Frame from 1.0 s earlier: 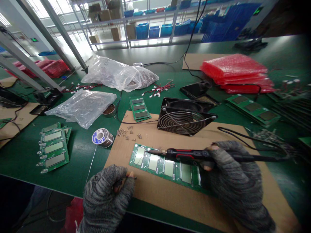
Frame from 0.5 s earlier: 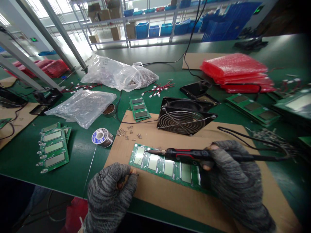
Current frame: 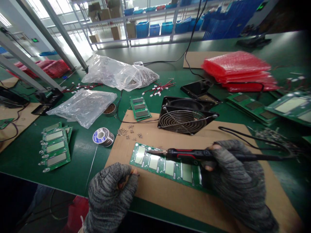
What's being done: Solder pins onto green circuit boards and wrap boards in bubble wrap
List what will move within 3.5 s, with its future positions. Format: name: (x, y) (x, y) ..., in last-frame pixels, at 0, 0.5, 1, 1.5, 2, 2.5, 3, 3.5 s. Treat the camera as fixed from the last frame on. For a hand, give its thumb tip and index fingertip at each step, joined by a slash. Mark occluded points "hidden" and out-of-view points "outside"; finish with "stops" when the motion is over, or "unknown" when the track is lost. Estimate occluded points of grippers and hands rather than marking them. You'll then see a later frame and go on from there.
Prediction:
left hand: (131, 171)/(129, 172) (134, 170)/(132, 171) (136, 168)/(135, 169) (135, 169)/(134, 170) (137, 167)/(136, 169) (138, 166)/(138, 168) (139, 166)/(139, 168) (140, 164)/(140, 165)
right hand: (207, 156)/(207, 153) (215, 148)/(215, 154) (216, 147)/(217, 155) (216, 147)/(214, 153) (215, 148)/(215, 156) (215, 149)/(215, 155) (212, 149)/(213, 154) (208, 155)/(211, 153)

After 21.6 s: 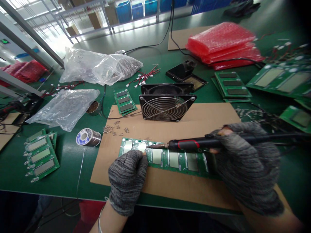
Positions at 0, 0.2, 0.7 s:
right hand: (215, 140)/(211, 134) (214, 139)/(213, 133) (211, 141)/(217, 130)

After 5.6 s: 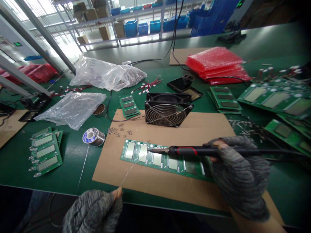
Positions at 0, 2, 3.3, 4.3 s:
thin strand of solder wire: (131, 169) hidden (132, 177) (134, 176)
right hand: (211, 150)/(210, 143) (209, 152)/(209, 149) (209, 151)/(209, 149) (211, 152)/(211, 151)

